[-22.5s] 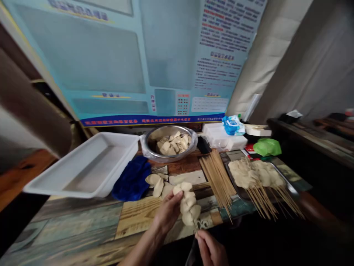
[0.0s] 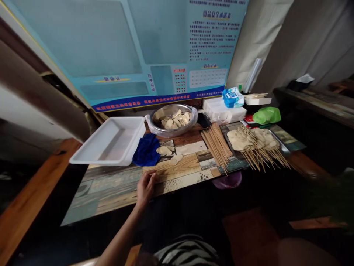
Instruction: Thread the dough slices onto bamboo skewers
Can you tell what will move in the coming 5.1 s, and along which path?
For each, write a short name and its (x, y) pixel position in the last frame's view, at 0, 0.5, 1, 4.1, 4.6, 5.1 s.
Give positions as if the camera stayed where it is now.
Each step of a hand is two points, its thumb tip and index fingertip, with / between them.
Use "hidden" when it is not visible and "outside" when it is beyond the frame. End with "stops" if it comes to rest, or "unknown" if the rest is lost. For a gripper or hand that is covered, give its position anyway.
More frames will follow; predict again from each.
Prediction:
handful of dough slices: hidden hidden hidden (173, 125) (165, 116) (161, 148)
left hand: (155, 174)/(155, 172) (153, 175)/(153, 172) (152, 178)/(154, 175) (175, 140)/(181, 127) (170, 123)/(169, 122) (168, 156)/(166, 147)

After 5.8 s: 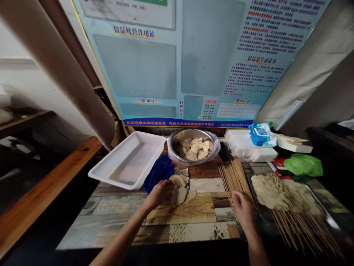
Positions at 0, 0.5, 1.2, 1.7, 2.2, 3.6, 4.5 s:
bamboo skewer: hidden (225, 185) (213, 189) (208, 199) (193, 212) (209, 224) (197, 214)
single dough slice: hidden hidden hidden (174, 181) (181, 183) (183, 184) (186, 185)
left hand: (172, 192)/(173, 183) (172, 195)/(174, 187) (170, 188)/(170, 186) (174, 185)/(174, 185) (181, 180)/(180, 180) (184, 183)/(182, 183) (187, 185)/(188, 183)
right hand: (233, 194)/(230, 193) (229, 196)/(232, 202) (220, 212)/(216, 207) (216, 225)/(210, 222) (205, 241)/(198, 241) (215, 239)/(209, 240) (208, 240)/(201, 234)

